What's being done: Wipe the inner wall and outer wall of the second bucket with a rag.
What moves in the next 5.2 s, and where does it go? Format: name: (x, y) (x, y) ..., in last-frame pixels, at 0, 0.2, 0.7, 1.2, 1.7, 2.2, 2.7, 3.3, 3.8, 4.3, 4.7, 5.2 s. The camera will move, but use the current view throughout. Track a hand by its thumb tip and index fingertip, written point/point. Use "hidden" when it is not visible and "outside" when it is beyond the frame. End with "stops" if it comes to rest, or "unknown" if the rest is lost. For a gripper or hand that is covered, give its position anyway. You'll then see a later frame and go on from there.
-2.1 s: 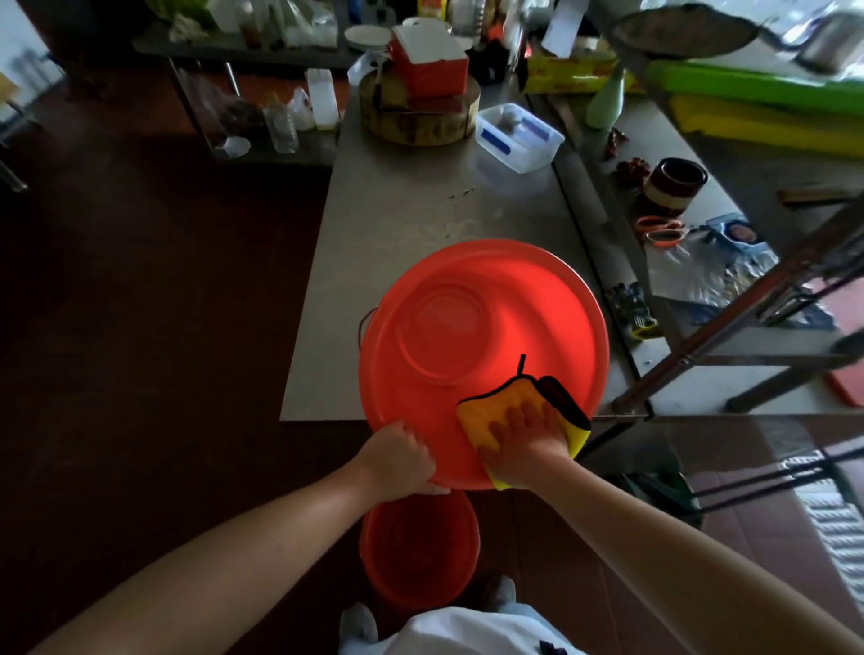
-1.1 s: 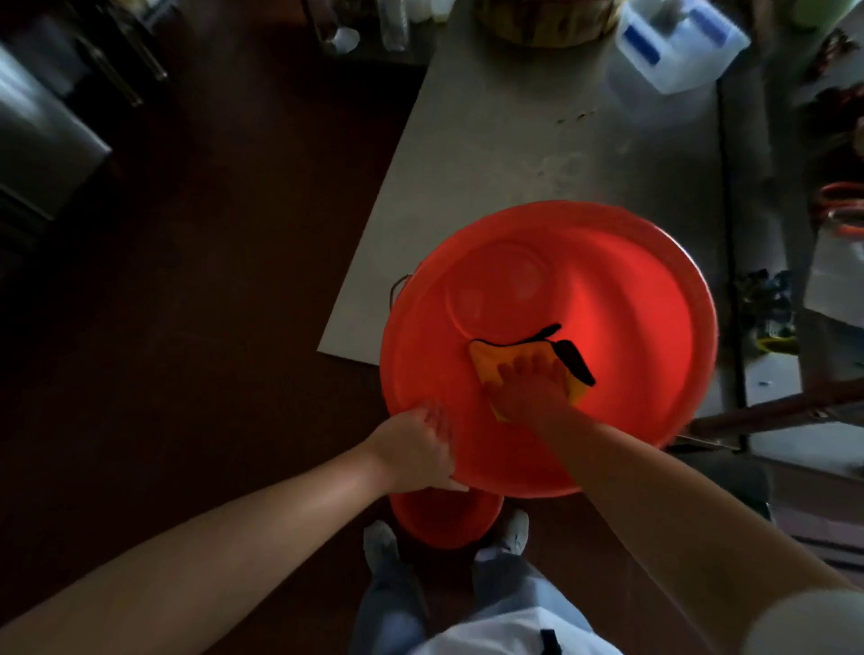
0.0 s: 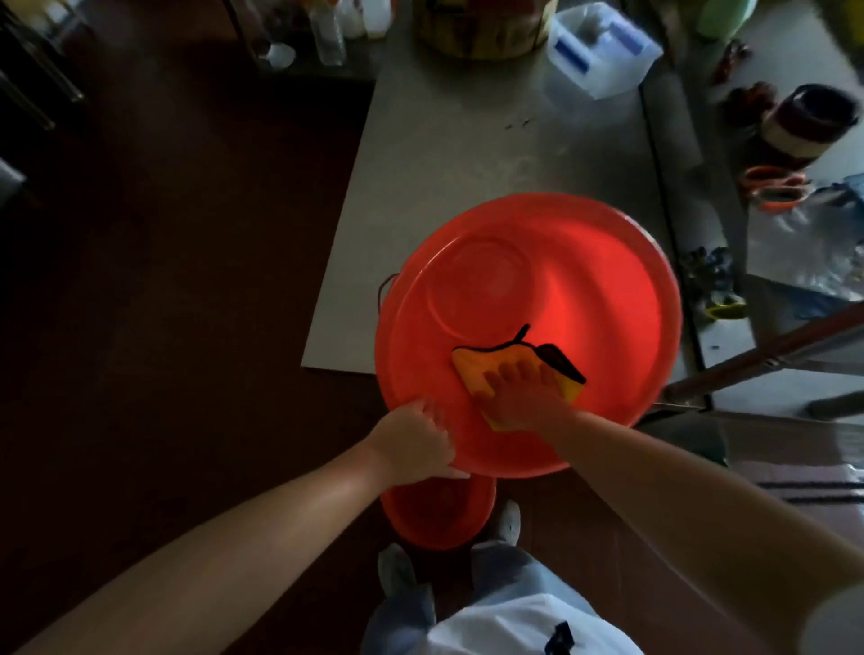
red plastic bucket: (524, 334) (531, 324) (526, 321) (501, 317) (496, 308) (515, 309) (531, 320) (532, 326) (533, 331) (520, 334) (524, 344) (523, 342)
yellow rag with black trim: (517, 380) (511, 358) (520, 404) (544, 391) (538, 384) (521, 377) (550, 324) (559, 333) (577, 352) (557, 391) (537, 420) (541, 397)
left hand: (459, 477)/(425, 442) (471, 473)/(432, 433) (446, 467)/(413, 429) (397, 422)/(384, 368) (478, 449)/(454, 401) (480, 444)/(443, 411) (475, 458)/(441, 423) (485, 463)/(450, 423) (488, 461)/(460, 424) (477, 463)/(453, 419) (468, 468)/(445, 424) (457, 476)/(427, 442)
right hand: (482, 399)/(489, 378) (475, 371)/(477, 363) (481, 430)/(490, 387) (536, 459)/(512, 395) (532, 445)/(508, 390) (483, 387)/(493, 366) (512, 368)/(521, 341) (525, 371)/(535, 342) (547, 386)/(555, 352) (525, 413)/(535, 383) (497, 442)/(511, 409) (503, 419)/(513, 389)

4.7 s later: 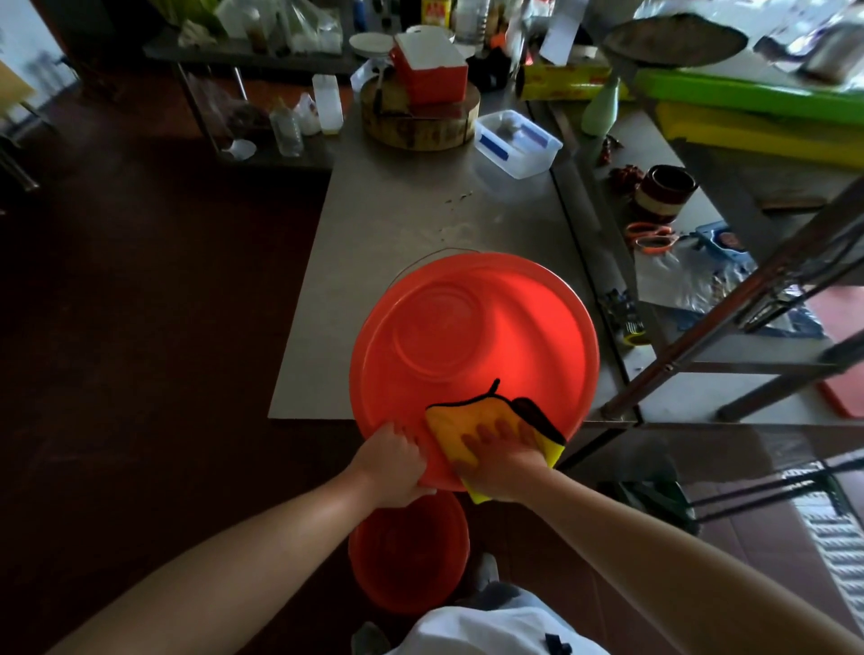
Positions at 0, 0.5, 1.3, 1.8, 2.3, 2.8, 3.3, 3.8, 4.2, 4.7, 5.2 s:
red plastic bucket: (473, 369) (472, 369) (475, 348) (486, 351) (494, 360) (486, 351) (481, 346) (459, 349) (458, 333) (471, 336) (477, 341)
yellow rag with black trim: (491, 438) (494, 419) (490, 392) (515, 422) (494, 395) (487, 385) (503, 426) (489, 424) (478, 415) (498, 408) (483, 406)
left hand: (433, 486)/(409, 449) (424, 497)/(394, 468) (452, 477)/(420, 443) (451, 481)/(412, 450) (454, 486)/(423, 457) (454, 486)/(419, 452) (437, 477)/(398, 442) (359, 433)/(352, 397) (439, 463)/(408, 431) (428, 448)/(410, 414) (460, 463)/(425, 440)
right hand: (458, 460)/(469, 432) (462, 441)/(470, 416) (467, 422)/(468, 397) (481, 443)/(490, 417) (474, 422)/(472, 397) (470, 416)/(473, 395) (461, 454)/(474, 424) (492, 483)/(466, 423) (474, 467)/(458, 411) (496, 463)/(476, 409) (454, 412)/(451, 393)

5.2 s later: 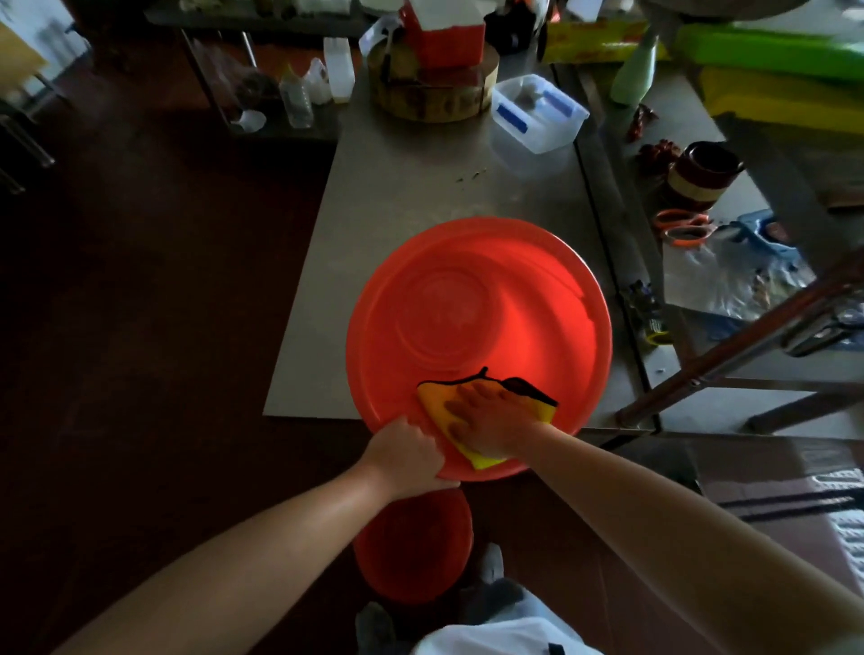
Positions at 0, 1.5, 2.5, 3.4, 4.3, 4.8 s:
red plastic bucket: (478, 347) (484, 357) (488, 365) (492, 353) stops
yellow rag with black trim: (483, 416) (521, 388) (491, 438) (479, 383) (505, 433) (488, 399)
right hand: (451, 423)/(450, 399) (490, 417)/(497, 388) (455, 451)/(466, 423) (450, 396)/(455, 378) (463, 449)/(477, 417) (455, 411)/(465, 395)

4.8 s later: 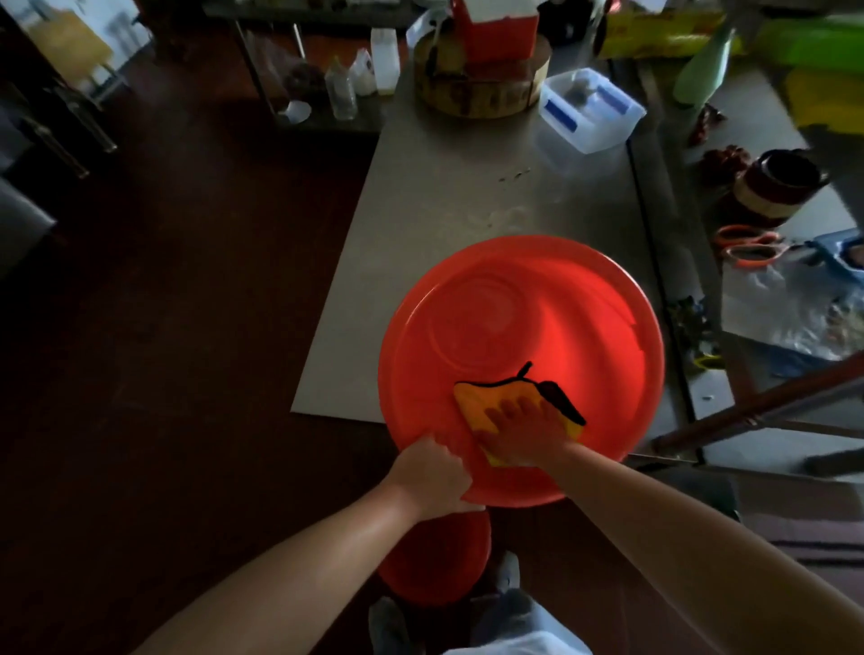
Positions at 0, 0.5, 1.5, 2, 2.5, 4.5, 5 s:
red plastic bucket: (518, 367) (524, 359) (508, 342) (525, 343) (542, 360) (527, 376) (541, 402)
yellow rag with black trim: (517, 416) (511, 398) (525, 430) (527, 436) (527, 429) (531, 422) (529, 437)
left hand: (475, 508)/(442, 476) (470, 505)/(435, 471) (457, 482)/(430, 434) (428, 435)/(421, 400) (489, 510)/(450, 464) (503, 535)/(442, 493) (451, 537)/(410, 485)
right hand: (481, 426)/(493, 409) (479, 418)/(486, 394) (521, 496)/(500, 438) (540, 501)/(511, 442) (499, 434)/(508, 422) (503, 448)/(507, 421) (497, 463)/(495, 432)

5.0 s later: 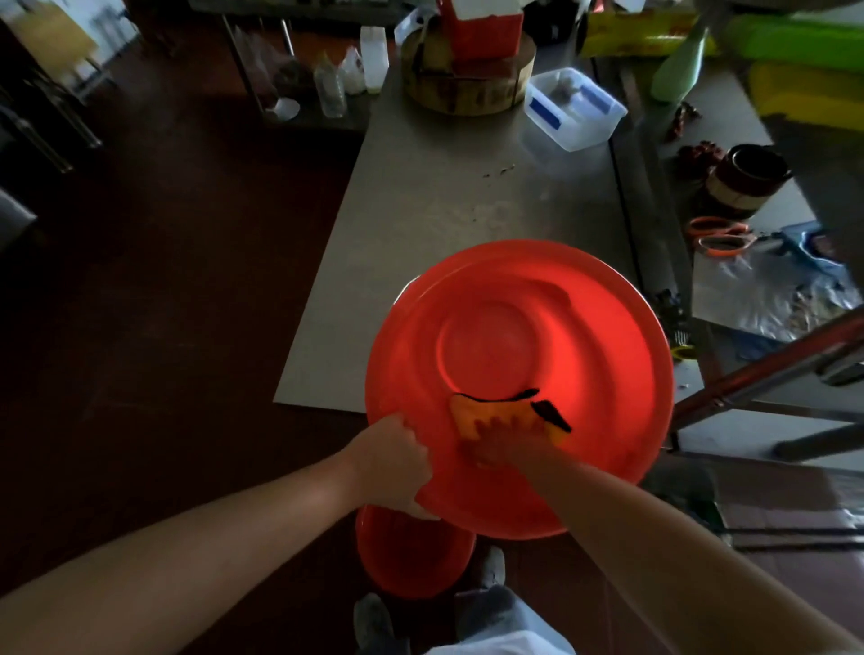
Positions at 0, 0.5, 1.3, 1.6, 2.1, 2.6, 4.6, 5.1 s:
red plastic bucket: (517, 385) (518, 363) (541, 378) (545, 375) (505, 338) (488, 336) hidden (530, 378)
yellow rag with black trim: (508, 423) (550, 405) (540, 422) (532, 410) (523, 413) (489, 422) hidden (493, 415)
left hand: (427, 517)/(388, 467) (469, 504)/(421, 462) (445, 493)/(421, 446) (438, 496)/(412, 448) (393, 391)/(382, 370) (415, 444)/(398, 408) unknown
right hand: (476, 447)/(474, 418) (523, 441)/(537, 410) (511, 449)/(511, 430) (495, 436)/(498, 418) (477, 430)/(492, 409) (483, 469)/(476, 422) unknown

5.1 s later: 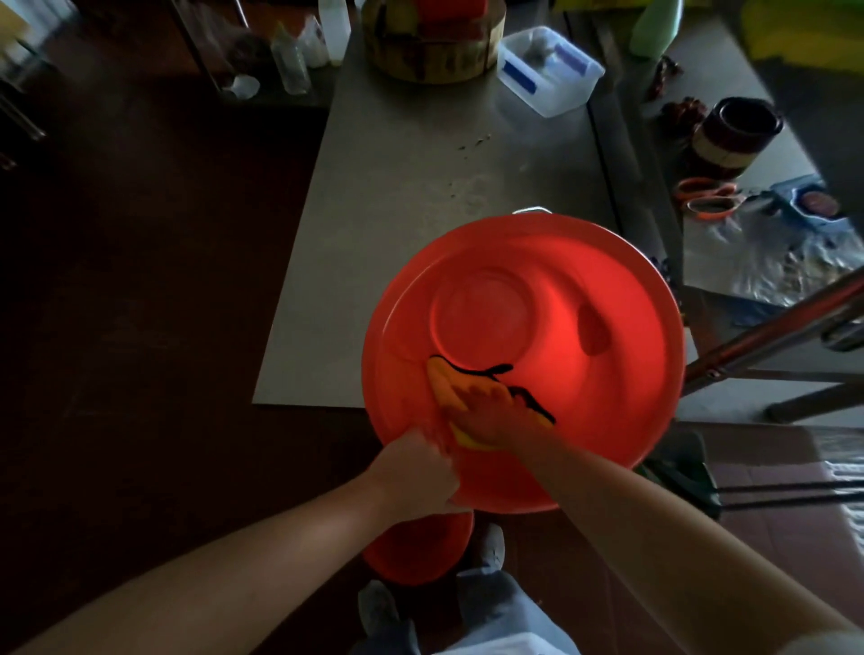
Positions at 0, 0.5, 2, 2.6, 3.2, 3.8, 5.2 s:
red plastic bucket: (521, 361) (532, 371) (539, 355) (527, 340) (551, 347) (541, 343) (527, 338)
yellow rag with black trim: (485, 401) (514, 414) (511, 386) (532, 421) (529, 398) (533, 410) (504, 399)
left hand: (472, 510)/(438, 469) (455, 523)/(423, 479) (475, 498)/(436, 470) (459, 486)/(422, 447) (468, 491)/(436, 456) (473, 486)/(435, 449) (474, 482)/(437, 442)
right hand: (438, 416)/(435, 383) (466, 432)/(473, 397) (480, 402)/(473, 376) (491, 436)/(508, 418) (493, 408)/(498, 385) (498, 435)/(491, 399) (474, 413)/(476, 384)

